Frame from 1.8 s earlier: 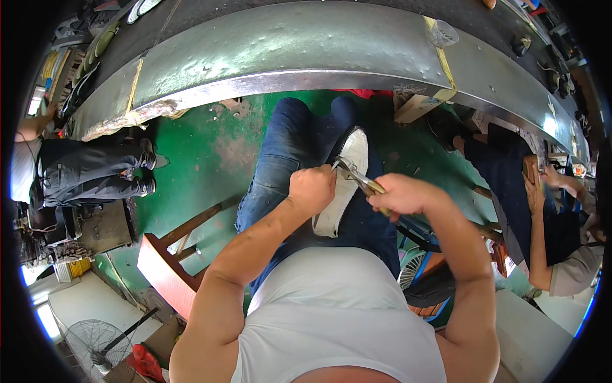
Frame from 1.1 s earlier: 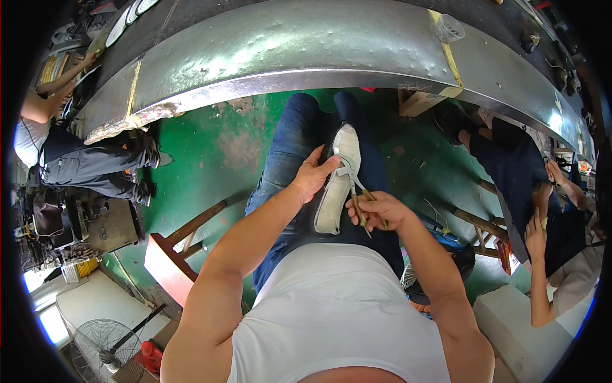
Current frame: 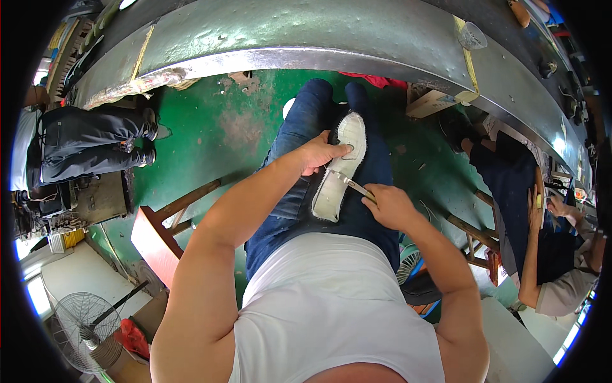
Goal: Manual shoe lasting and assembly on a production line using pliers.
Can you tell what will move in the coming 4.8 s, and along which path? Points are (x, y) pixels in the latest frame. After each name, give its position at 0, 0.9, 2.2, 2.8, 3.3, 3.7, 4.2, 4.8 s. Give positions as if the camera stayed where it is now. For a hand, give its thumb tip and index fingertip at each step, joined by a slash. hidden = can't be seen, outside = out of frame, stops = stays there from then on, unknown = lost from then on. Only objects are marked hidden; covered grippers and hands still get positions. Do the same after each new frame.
metal lasting pliers: (356, 187) (361, 213) (367, 209) stops
black shoe on an olive last: (338, 168) (347, 171) (317, 105) (307, 109) (300, 97) (309, 69) (310, 39) (311, 31)
left hand: (355, 150)/(330, 133) (341, 194)/(323, 156) (276, 94)/(337, 89) (272, 98)/(330, 88) (332, 153)/(226, 63) (352, 127)/(284, 7) (303, 52)/(281, 27) (319, 87)/(297, 68)
right hand: (365, 203)/(369, 191) (378, 232)/(380, 233) (353, 196)/(366, 161) (321, 186)/(317, 180) (289, 138)/(283, 72) (282, 83)/(298, 42) (347, 29)/(344, 1) (331, 81)/(342, 56)

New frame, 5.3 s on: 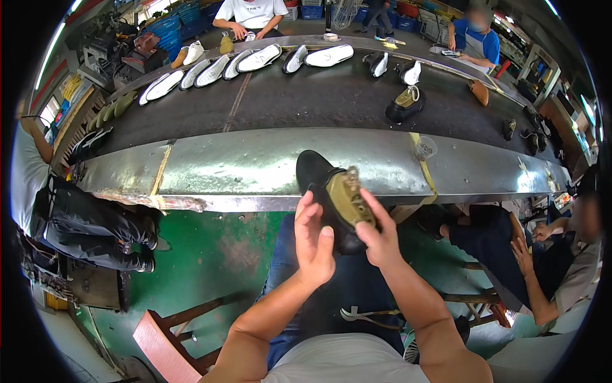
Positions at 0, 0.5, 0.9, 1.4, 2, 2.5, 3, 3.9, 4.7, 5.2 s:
metal lasting pliers: (366, 316) (366, 316) (366, 316) (366, 316) (366, 316) (366, 316) (366, 316) (349, 285) (328, 259) (340, 266)
black shoe on an olive last: (337, 201) (380, 91) (373, 105) (390, 103) stops
black shoe on an olive last: (259, 58) (259, 58) (259, 58) (259, 58) (266, 56) (233, 151) (233, 176) (298, 293) (295, 289) (300, 283)
black shoe with white insole marked 5: (238, 63) (238, 63) (238, 63) (238, 63) (245, 60) (204, 143) (203, 171) stops
left hand: (325, 227)/(313, 202) (302, 225)/(303, 211) (262, 141)/(262, 134) (243, 67)/(226, 69) (255, 64)/(241, 74) (198, 184)/(189, 180) (260, 154)/(243, 129) (297, 267)/(289, 242) (288, 258)/(290, 240) (294, 250)/(294, 235)
right hand: (359, 222)/(363, 187) (377, 95)/(383, 88) (372, 108)/(378, 99) (343, 123)/(345, 113) (340, 126)/(344, 117) (337, 117)/(344, 116) (355, 291)/(360, 278) (347, 313)/(344, 308) (324, 281)/(326, 269) (335, 286)/(337, 282)

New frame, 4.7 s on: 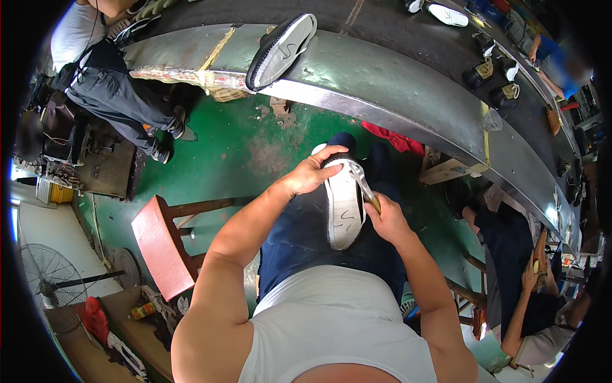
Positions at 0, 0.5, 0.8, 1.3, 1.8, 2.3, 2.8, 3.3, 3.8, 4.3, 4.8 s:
metal lasting pliers: (366, 190) (376, 201) (368, 173) (385, 213) (395, 238) (377, 234) (380, 227) (394, 213) (385, 202) (405, 237) (395, 233)
black shoe on an olive last: (344, 202) (349, 198) (352, 197) (363, 206) (377, 215) (377, 213) (378, 203) (380, 202) (377, 205) (404, 189) (375, 216)
left hand: (341, 168)/(347, 151) (348, 163)/(351, 149) (349, 170)/(352, 150) (343, 214)/(341, 187) (357, 239)/(357, 200) (358, 207)/(362, 204) (354, 201)/(353, 193) (369, 210)/(377, 188) (360, 223)/(356, 192) (381, 200)/(382, 163) (377, 210)/(370, 202)
right hand: (366, 206)/(371, 195) (378, 214)/(379, 213) (372, 185)/(378, 182) (374, 224)/(376, 221) (404, 256)/(407, 241) (393, 251)/(395, 240) (402, 241)/(403, 218) (401, 225)/(404, 221) (390, 216)/(396, 221) (399, 251)/(400, 240) (405, 247)/(403, 240)

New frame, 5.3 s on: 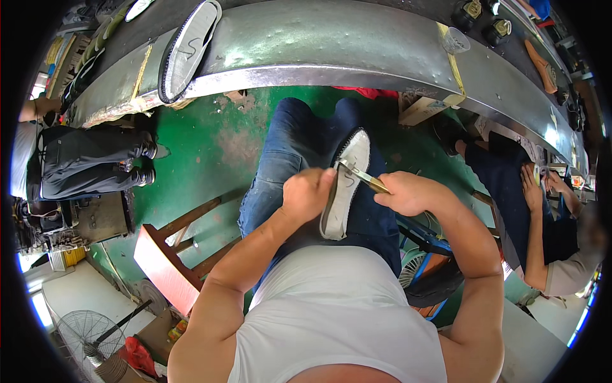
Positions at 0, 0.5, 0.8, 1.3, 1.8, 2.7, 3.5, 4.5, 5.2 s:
metal lasting pliers: (365, 178) (357, 193) (380, 162) (364, 206) (350, 210) (348, 225) (378, 192) (365, 227) (365, 227)
black shoe on an olive last: (344, 185) (338, 182) (343, 183) (340, 184) (336, 185) (339, 182) (338, 182) (342, 87) (339, 54)
left hand: (328, 173)/(326, 176) (337, 156)/(338, 151) (346, 160)/(343, 155) (345, 166)/(340, 163) (335, 180)/(336, 162) (340, 187)/(330, 160) (329, 207)/(316, 176) (309, 82)/(354, 82) (307, 41)/(347, 46)
right hand: (376, 199)/(384, 194) (358, 207)/(350, 211) (383, 176)/(378, 188) (381, 224)/(375, 209) (361, 219)/(361, 213) (374, 235)/(371, 225) (376, 199)/(375, 212) (355, 156)/(361, 132) (359, 125)/(392, 73)

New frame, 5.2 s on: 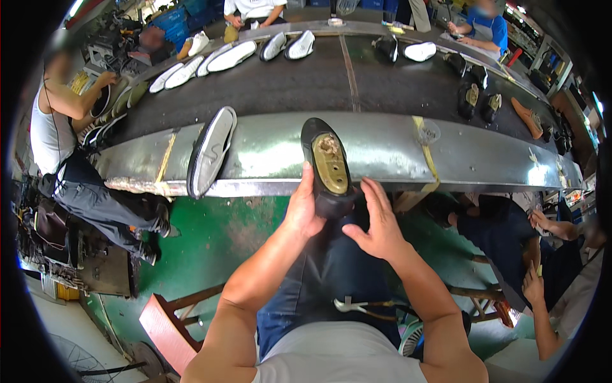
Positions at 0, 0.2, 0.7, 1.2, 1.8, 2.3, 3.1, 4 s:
metal lasting pliers: (363, 307) (363, 307) (363, 307) (363, 307) (365, 282) (326, 262) (329, 242) (355, 258)
black shoe on an olive last: (328, 168) (320, 85) (330, 79) stops
black shoe with white insole marked 5: (211, 151) (211, 151) (211, 151) (218, 163) (302, 267) (307, 272) (312, 267) (333, 269)
left hand: (303, 160)/(335, 159) (296, 80)/(319, 89) (292, 89)/(284, 80) (231, 124)/(225, 116) (291, 244)/(288, 223) (295, 242)/(295, 225) (298, 238)/(298, 222) (314, 282)/(319, 250)
right hand: (346, 226)/(368, 180) (370, 185)/(390, 155) (367, 187)/(386, 156) (369, 235)/(382, 207) (366, 311)/(363, 300) (329, 278)/(329, 281) (332, 273)/(335, 272) (350, 279)/(351, 268)

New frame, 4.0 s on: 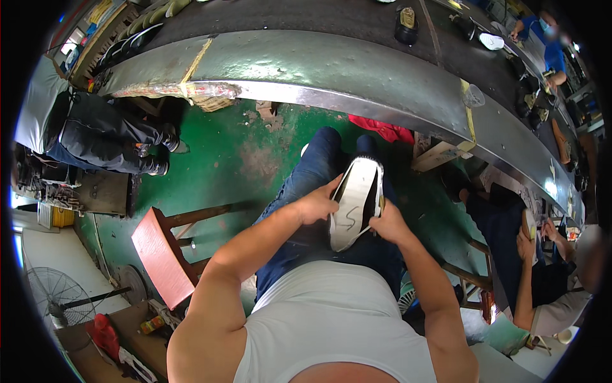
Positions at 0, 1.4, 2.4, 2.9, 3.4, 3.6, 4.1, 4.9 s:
metal lasting pliers: (379, 196) (377, 194) (393, 213) (400, 215) (381, 205) (376, 201) (372, 214) (383, 178)
black shoe with white insole marked 5: (355, 203) (359, 197) (359, 193) (356, 189) (360, 207) (355, 207) (357, 202) (358, 203)
left hand: (336, 211)/(345, 180) (351, 191)/(349, 172) (344, 220)/(339, 181) (377, 139)/(363, 140) (349, 180)/(354, 182) (344, 182)/(348, 183) (361, 180)/(353, 175) (373, 188)/(355, 179)
right hand: (371, 217)/(373, 206) (385, 211)/(388, 201) (388, 223)/(382, 226) (397, 232)/(394, 223) (391, 222)/(392, 208) (384, 219)/(390, 220) (371, 220)/(365, 224) (390, 186)/(395, 200)

